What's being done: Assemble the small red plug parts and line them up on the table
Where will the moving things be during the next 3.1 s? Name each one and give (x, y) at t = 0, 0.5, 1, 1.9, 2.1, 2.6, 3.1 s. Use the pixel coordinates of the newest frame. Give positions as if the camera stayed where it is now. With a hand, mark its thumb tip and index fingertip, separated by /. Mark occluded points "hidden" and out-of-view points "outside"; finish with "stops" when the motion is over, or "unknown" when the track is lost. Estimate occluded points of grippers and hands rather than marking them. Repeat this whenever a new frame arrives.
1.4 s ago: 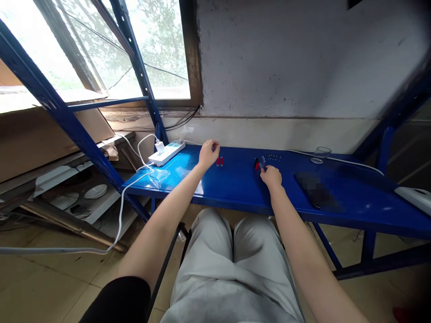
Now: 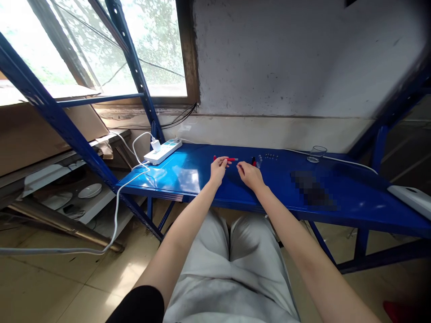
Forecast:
red plug sleeve: (231, 160) (231, 164) (234, 165) (233, 166) (231, 165) (228, 164) (239, 170)
clear plug insert: (236, 160) (237, 163) (240, 165) (238, 167) (237, 165) (234, 165) (259, 169)
left hand: (227, 159)/(230, 157) (229, 164)/(230, 162) (231, 165)/(233, 164) (230, 164)/(231, 163) (227, 162)/(228, 162) (231, 164)/(231, 164) (243, 169)/(241, 170)
right hand: (240, 167)/(238, 167) (240, 165)/(241, 167) (241, 166)/(241, 168) (239, 167)/(238, 167) (239, 168)/(238, 165) (239, 170)/(234, 165) (258, 169)/(258, 169)

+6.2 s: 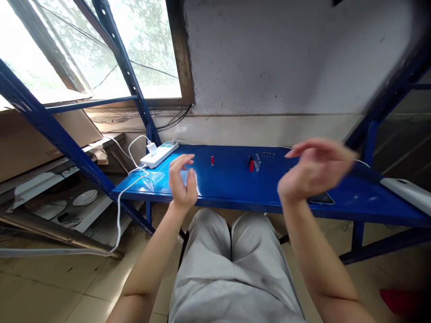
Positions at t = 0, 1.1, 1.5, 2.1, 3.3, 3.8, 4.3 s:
red plug sleeve: (212, 160) (216, 160) (224, 164) (228, 165) (226, 165) (222, 163) (226, 166)
clear plug insert: (212, 164) (220, 162) (229, 163) (233, 165) (230, 166) (228, 166) (240, 161)
right hand: (314, 157)/(307, 141) (231, 169)/(228, 166) (231, 166)/(230, 167) (235, 164)/(235, 170) (231, 168)/(228, 166) (232, 168)/(229, 165) (244, 166)/(244, 166)

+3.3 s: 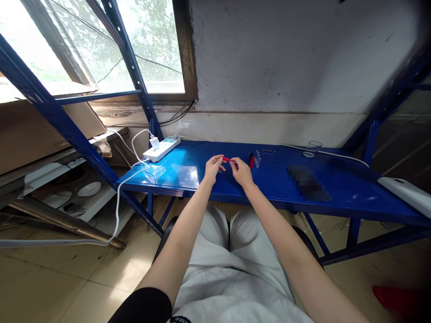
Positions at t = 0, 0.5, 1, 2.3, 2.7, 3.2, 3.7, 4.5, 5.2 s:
red plug sleeve: (226, 160) (223, 158) (227, 160) (249, 168) (248, 167) (247, 166) (219, 155) stops
clear plug insert: (230, 161) (228, 161) (241, 156) (257, 170) (257, 169) (257, 169) (234, 150) (227, 162) (227, 161)
left hand: (223, 157)/(223, 156) (226, 158)/(226, 160) (232, 161)/(230, 163) (254, 170)/(249, 167) (252, 168)/(255, 163) (245, 164)/(245, 163) (217, 156)/(216, 157) (217, 158)/(216, 158) (219, 160)/(221, 154)
right hand: (232, 163)/(229, 161) (233, 163)/(229, 160) (245, 161)/(244, 161) (256, 169)/(259, 171) (256, 169)/(259, 171) (257, 169)/(259, 171) (235, 156)/(235, 157) (231, 166)/(231, 167) (231, 166)/(231, 167)

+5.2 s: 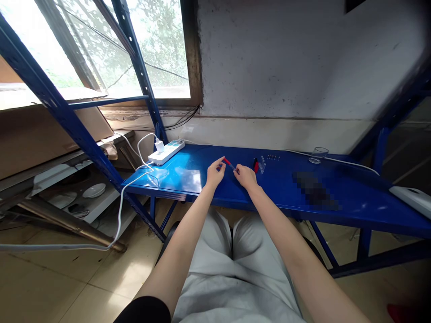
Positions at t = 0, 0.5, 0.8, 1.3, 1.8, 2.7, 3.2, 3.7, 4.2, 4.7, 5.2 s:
red plug sleeve: (226, 161) (231, 167) (230, 166) (228, 164) (228, 162) (210, 160) stops
clear plug insert: (232, 166) (235, 168) (233, 168) (231, 168) (230, 166) hidden hidden (211, 164) stops
left hand: (224, 165)/(226, 158) (228, 166)/(228, 165) (229, 166)/(228, 163) (230, 168)/(229, 168) (231, 165)/(229, 168) (211, 165)/(209, 167) (223, 163)/(221, 167) (255, 174)/(261, 164) (253, 171)/(255, 167) (252, 171)/(251, 169) (247, 172)/(247, 172)
right hand: (236, 171)/(236, 172) (235, 170)/(235, 170) (232, 170)/(233, 171) (232, 170)/(232, 171) (233, 169)/(232, 168) (233, 167)/(232, 167) (274, 160)/(273, 159) (266, 174)/(267, 172) (262, 172)/(265, 172) stops

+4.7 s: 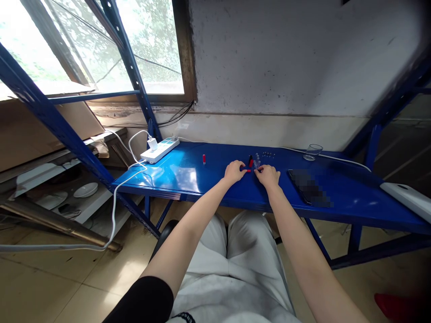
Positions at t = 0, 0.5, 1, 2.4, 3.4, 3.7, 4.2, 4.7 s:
red plug sleeve: (246, 170) (245, 171) (223, 161) (232, 166) (225, 156) (212, 157) (209, 159) (207, 159)
clear plug insert: (257, 169) (256, 168) (238, 156) (235, 170) (227, 160) (212, 161) (209, 163) (207, 163)
left hand: (246, 169)/(245, 167) (241, 170)/(241, 170) (220, 164)/(220, 163) (227, 170)/(232, 161) (223, 153)/(224, 153) (210, 153)/(212, 155) (207, 155)/(209, 156) (206, 156)/(207, 156)
right hand: (256, 169)/(258, 170) (257, 170)/(258, 171) (240, 161)/(241, 163) (235, 171)/(236, 172) stops

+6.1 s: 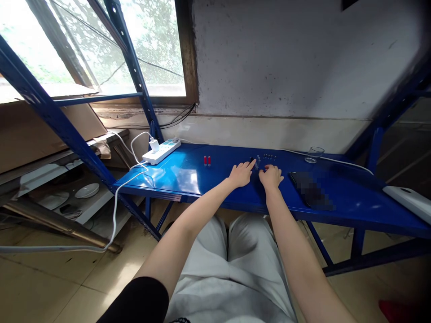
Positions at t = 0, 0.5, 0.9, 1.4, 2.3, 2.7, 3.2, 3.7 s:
red plug sleeve: hidden hidden (248, 167) (236, 165) (236, 166) (237, 166) (243, 168) (243, 166)
clear plug insert: hidden (257, 167) (256, 167) (257, 167) (241, 169) (241, 169) (245, 171) (246, 170)
left hand: (251, 172)/(256, 160) (250, 166)/(253, 166) (248, 166)/(248, 168) (233, 165)/(232, 165) (230, 166)/(231, 166) (231, 165)/(232, 165) (236, 170)/(241, 162) (236, 173)/(242, 161)
right hand: (263, 170)/(264, 167) (258, 170)/(260, 169) (256, 169)/(258, 169) (257, 169)/(257, 170) (243, 172)/(244, 174) stops

